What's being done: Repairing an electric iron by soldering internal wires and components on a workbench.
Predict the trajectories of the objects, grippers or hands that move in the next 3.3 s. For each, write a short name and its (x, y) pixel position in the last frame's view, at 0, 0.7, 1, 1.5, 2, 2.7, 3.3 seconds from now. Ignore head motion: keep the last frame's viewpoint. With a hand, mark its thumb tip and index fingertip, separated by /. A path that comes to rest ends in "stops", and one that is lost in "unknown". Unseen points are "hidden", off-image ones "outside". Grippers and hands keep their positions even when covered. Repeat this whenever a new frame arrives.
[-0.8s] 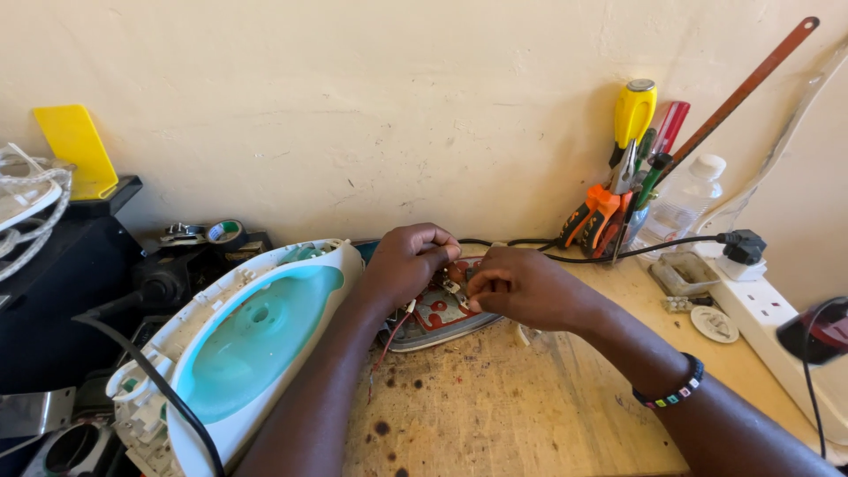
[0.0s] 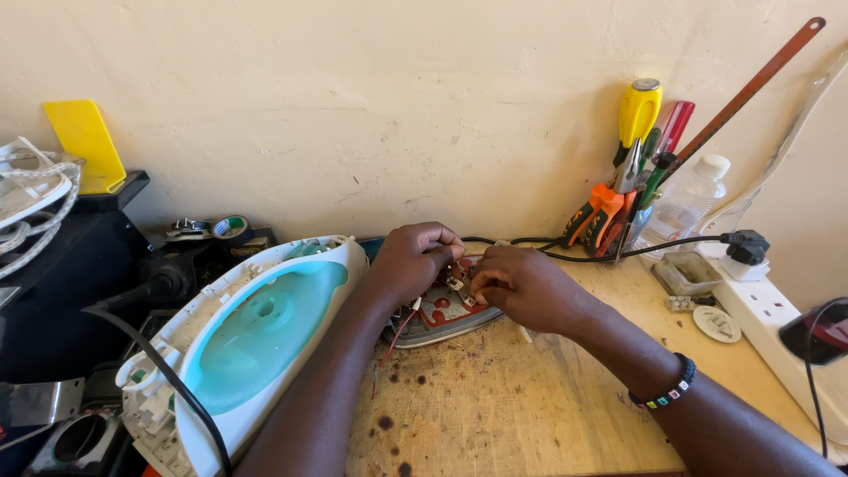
iron soleplate with wiring: (447, 299) (445, 299) (447, 298) (448, 299) (449, 292) (452, 274) (449, 265)
left hand: (456, 251)/(466, 251) (456, 249)/(465, 250) (456, 250)/(466, 250) (457, 249)/(466, 248) (443, 238)/(441, 239) (444, 218)/(443, 213) (416, 213)/(418, 207)
right hand: (477, 294)/(480, 297) (471, 300)/(483, 298) (472, 297)/(480, 296) (481, 315)/(479, 300) (477, 316)/(478, 299) (471, 309)/(464, 234) (466, 304)/(467, 221)

